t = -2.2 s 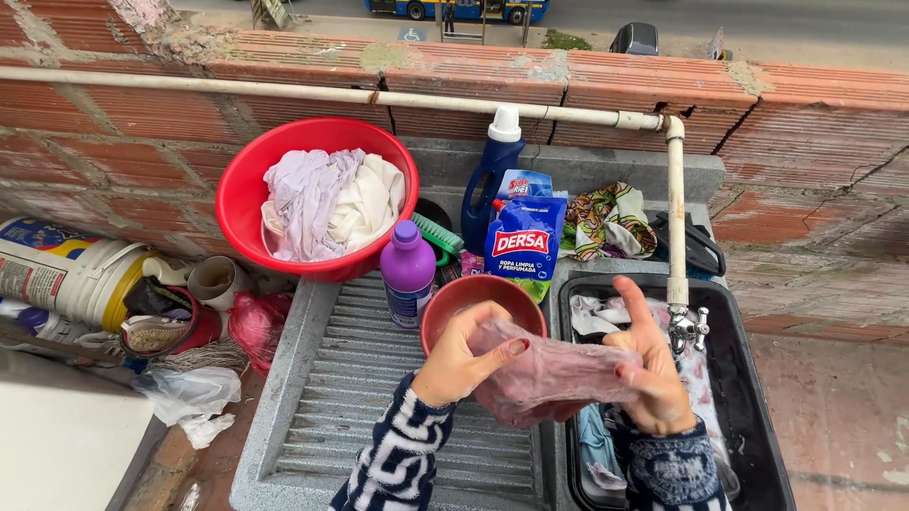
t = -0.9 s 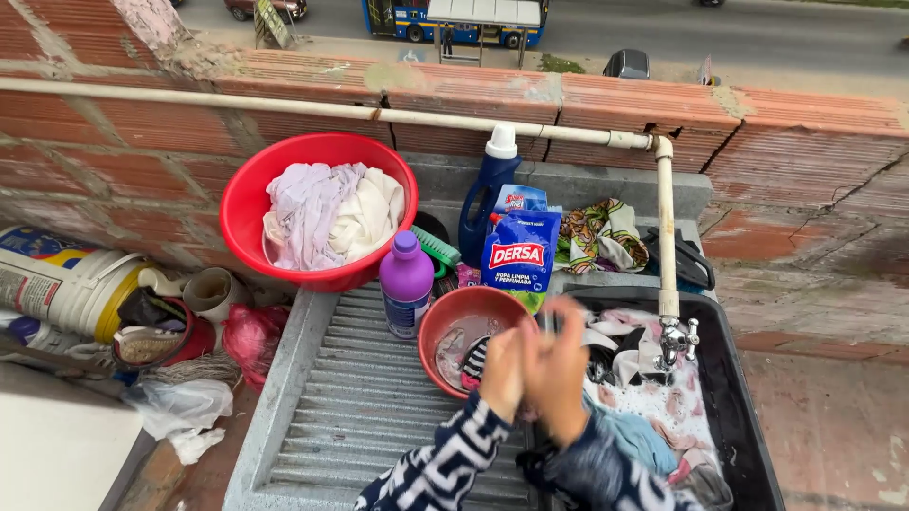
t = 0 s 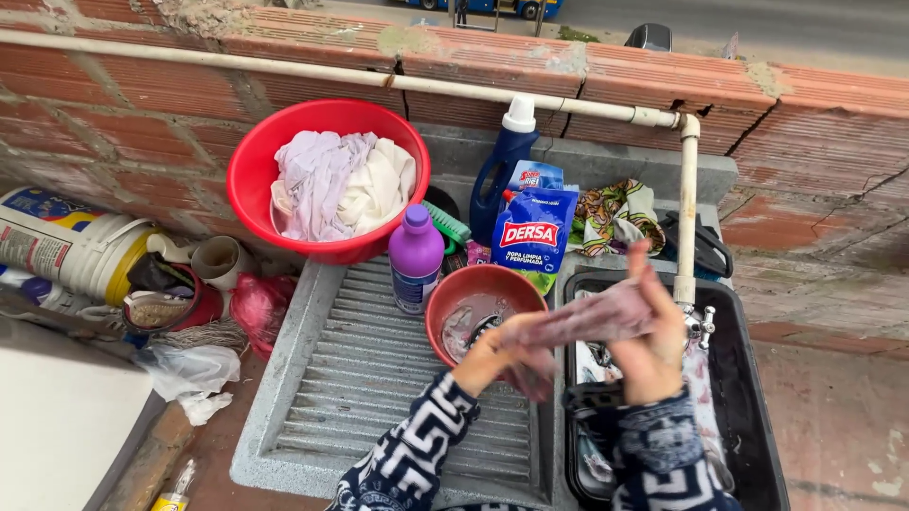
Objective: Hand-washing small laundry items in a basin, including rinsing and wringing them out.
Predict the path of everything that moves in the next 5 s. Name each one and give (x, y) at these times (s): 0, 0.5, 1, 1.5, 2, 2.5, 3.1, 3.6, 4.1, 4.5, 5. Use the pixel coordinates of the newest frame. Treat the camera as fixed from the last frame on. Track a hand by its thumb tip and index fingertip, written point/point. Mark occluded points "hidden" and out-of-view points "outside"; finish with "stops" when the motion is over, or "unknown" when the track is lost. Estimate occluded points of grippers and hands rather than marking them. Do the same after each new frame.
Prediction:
dusty pink sock: (575, 326) (524, 307) (516, 342) (530, 340) (508, 325) (534, 330) (527, 346) (550, 342) (526, 329) (532, 350) (589, 346)
left hand: (526, 351)/(527, 331) (507, 307)/(513, 279) (505, 292)/(519, 276) (534, 297)/(548, 295) (474, 286)/(503, 257) (508, 313)/(521, 312) (518, 316)/(503, 323) (521, 328)/(509, 340) (530, 290)/(541, 306) (539, 302)/(551, 317) (575, 391)/(572, 363)
right hand: (640, 271)/(636, 245) (501, 340)/(525, 329) (507, 317)/(544, 266) (533, 303)/(555, 253) (554, 304)/(536, 313) (594, 296)/(576, 301) (576, 322)/(566, 352) (618, 312)/(614, 326) (528, 292)/(555, 270) (540, 300)/(560, 259) (629, 295)/(656, 244)

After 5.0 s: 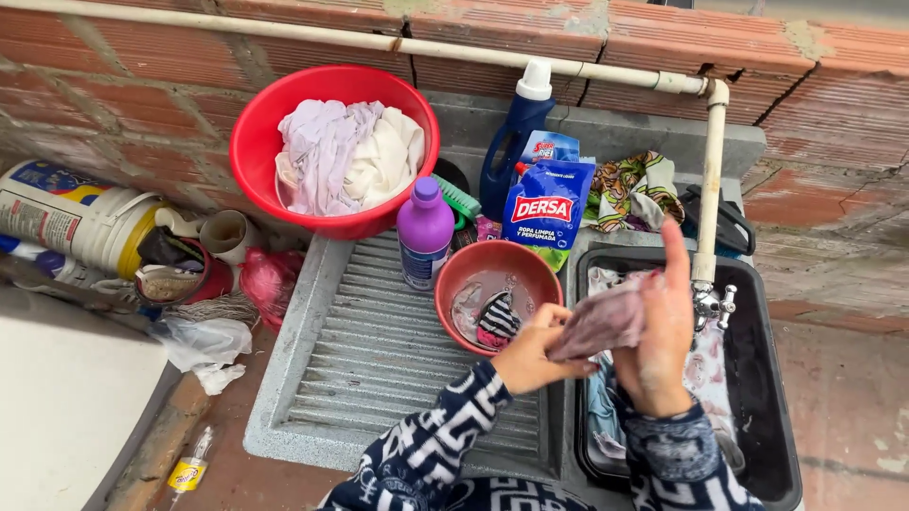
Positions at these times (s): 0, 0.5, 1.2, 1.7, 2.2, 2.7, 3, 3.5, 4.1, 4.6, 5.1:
dusty pink sock: (604, 324) (532, 359) (508, 381) stops
white sock with pink print: (467, 307) (467, 307) (466, 302) (489, 294) (550, 275) (617, 304) (616, 303) (596, 279) (581, 286) (596, 284) (602, 279)
left hand: (589, 369)/(586, 341) (510, 399)/(514, 365) (453, 314)/(459, 269) (498, 321)/(490, 277) (529, 281)/(544, 266) (593, 337)/(600, 287) (582, 294)/(589, 274) (574, 269)/(589, 259) (586, 269)/(594, 276) (600, 265)/(598, 267) (584, 264)/(595, 249)
right hand: (653, 273)/(682, 220) (554, 350)/(556, 288) (476, 300)/(478, 285) (488, 275)/(498, 251) (598, 239)/(618, 219) (645, 270)/(600, 253) (637, 288)/(615, 254) (631, 274)/(644, 235) (600, 298)/(606, 256) (604, 282)/(608, 246) (613, 270)/(608, 238)

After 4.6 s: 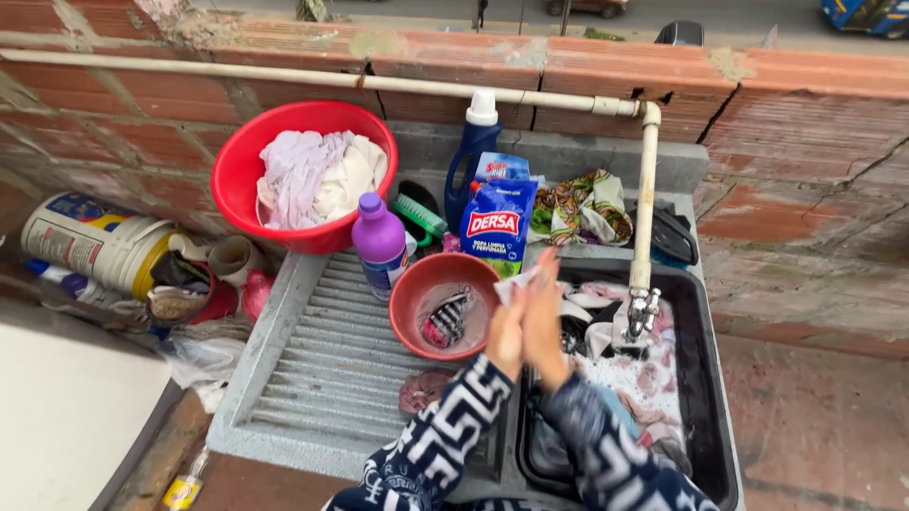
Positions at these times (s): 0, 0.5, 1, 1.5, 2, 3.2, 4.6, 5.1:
white sock with pink print: (517, 288) (519, 283) (518, 280) (526, 292) (524, 296) (518, 299) (525, 310) (521, 307)
left hand: (522, 271)/(531, 276) (504, 269)/(523, 258) (465, 258)/(471, 255) (484, 289)/(480, 268) (530, 318)/(531, 273) (509, 286)/(516, 265) (510, 286)/(535, 288) (501, 282)/(500, 291)
right hand: (527, 288)/(536, 255) (533, 276)/(535, 248) (575, 255)/(558, 263) (574, 276)/(560, 253) (538, 293)/(533, 280) (519, 282)/(521, 272) (566, 280)/(558, 281) (555, 288)/(558, 268)

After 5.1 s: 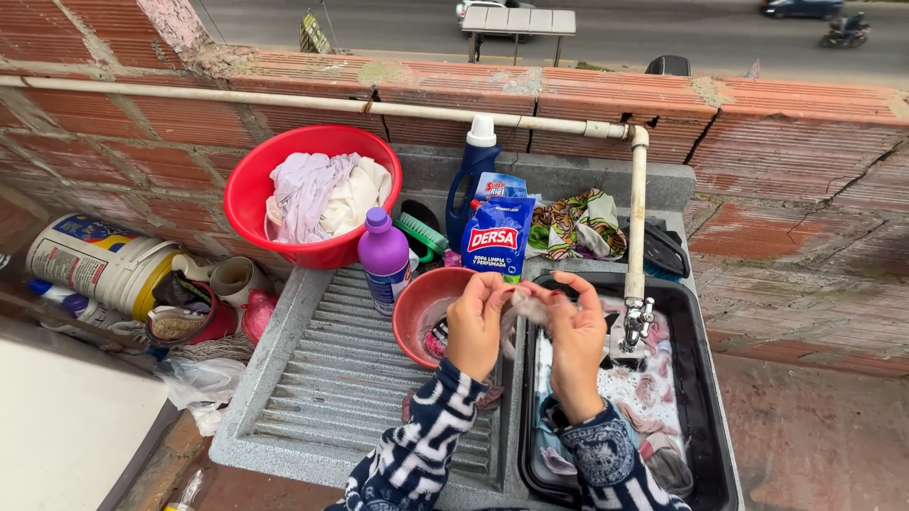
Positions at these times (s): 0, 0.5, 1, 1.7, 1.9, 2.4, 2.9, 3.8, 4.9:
white sock with pink print: (525, 309) (519, 309) (532, 308) (519, 326) (521, 331) (540, 308) (511, 315) (541, 356) (535, 348)
left hand: (506, 285)/(505, 294) (502, 293)/(499, 300) (525, 289)/(532, 295) (506, 285)/(511, 288) (521, 293)/(525, 294) (524, 312)/(526, 314) (491, 291)/(506, 294) (462, 287)/(482, 296) (527, 375)/(526, 369)
right hand: (557, 291)/(560, 273) (530, 307)/(558, 270) (546, 310)/(547, 312) (553, 319)/(564, 336) (532, 324)/(545, 331) (574, 281)/(561, 294) (515, 324)/(528, 343) (554, 329)/(559, 359) (591, 288)/(557, 278)

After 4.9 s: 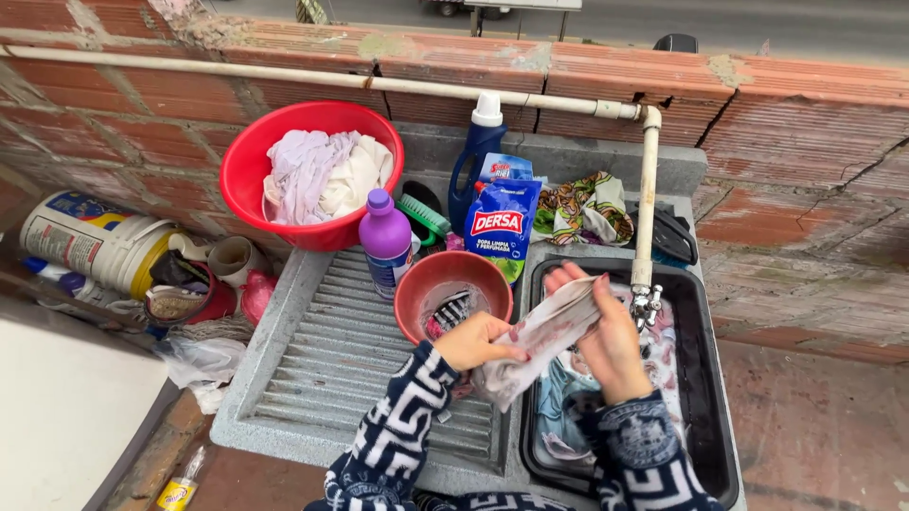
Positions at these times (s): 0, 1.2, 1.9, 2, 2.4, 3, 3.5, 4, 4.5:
white sock with pink print: (540, 338) (616, 361) (601, 364) (599, 365) (605, 360) (602, 330) (581, 330) (568, 295) (558, 295)
left hand: (531, 365)/(530, 358) (594, 395)/(603, 369) (609, 404)/(574, 371) (607, 406)/(572, 373) (591, 404)/(582, 361) (579, 328)/(554, 329) (573, 303)/(597, 307) (572, 280)/(586, 292) (564, 265)/(587, 276)
right hand: (598, 277)/(563, 266) (620, 368)/(633, 365) (604, 367)/(630, 358) (605, 368)/(628, 360) (611, 365)/(618, 370) (640, 314)/(644, 320) (613, 290)/(616, 263) (566, 291)/(588, 252) (555, 283)/(581, 236)

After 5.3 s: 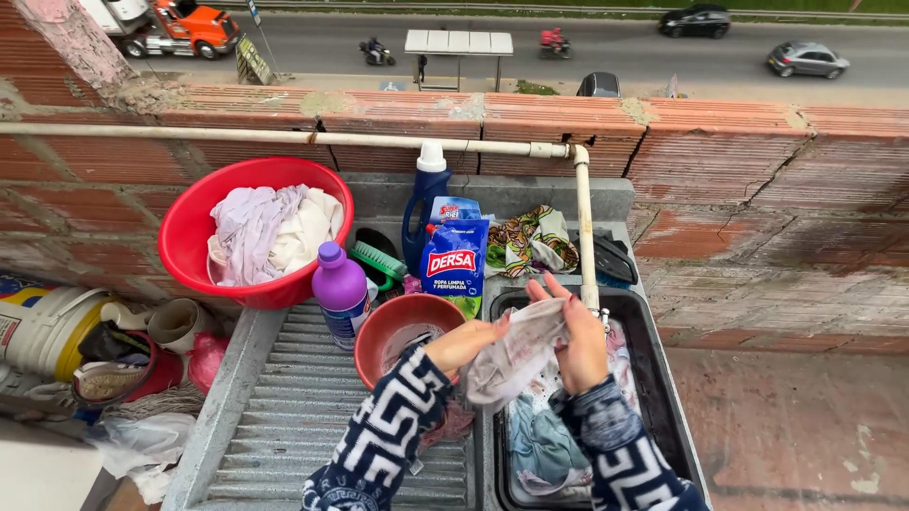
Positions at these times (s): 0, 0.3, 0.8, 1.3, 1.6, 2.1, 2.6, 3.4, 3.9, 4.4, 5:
white sock with pink print: (514, 352) (524, 330) (503, 330) (482, 346) (458, 364) (423, 401) (421, 438) stops
left hand: (521, 324)/(522, 352) (505, 352)/(507, 353) (506, 334)/(515, 316) (474, 334)/(491, 326) (455, 332)/(469, 327) (395, 393)/(400, 386) (373, 416)/(372, 391) (412, 354)/(407, 340) (396, 313)/(400, 325) (403, 327)/(401, 317) (413, 332)/(408, 314)
right hand: (572, 300)/(548, 278) (579, 287)/(552, 271) (526, 311)/(526, 283) (496, 312)/(501, 280) (479, 325)/(476, 292) (472, 366)/(464, 350) (446, 372)/(441, 352) (427, 314)/(423, 291) (414, 328)/(421, 293) (431, 288)/(423, 315) (437, 298)/(429, 320)

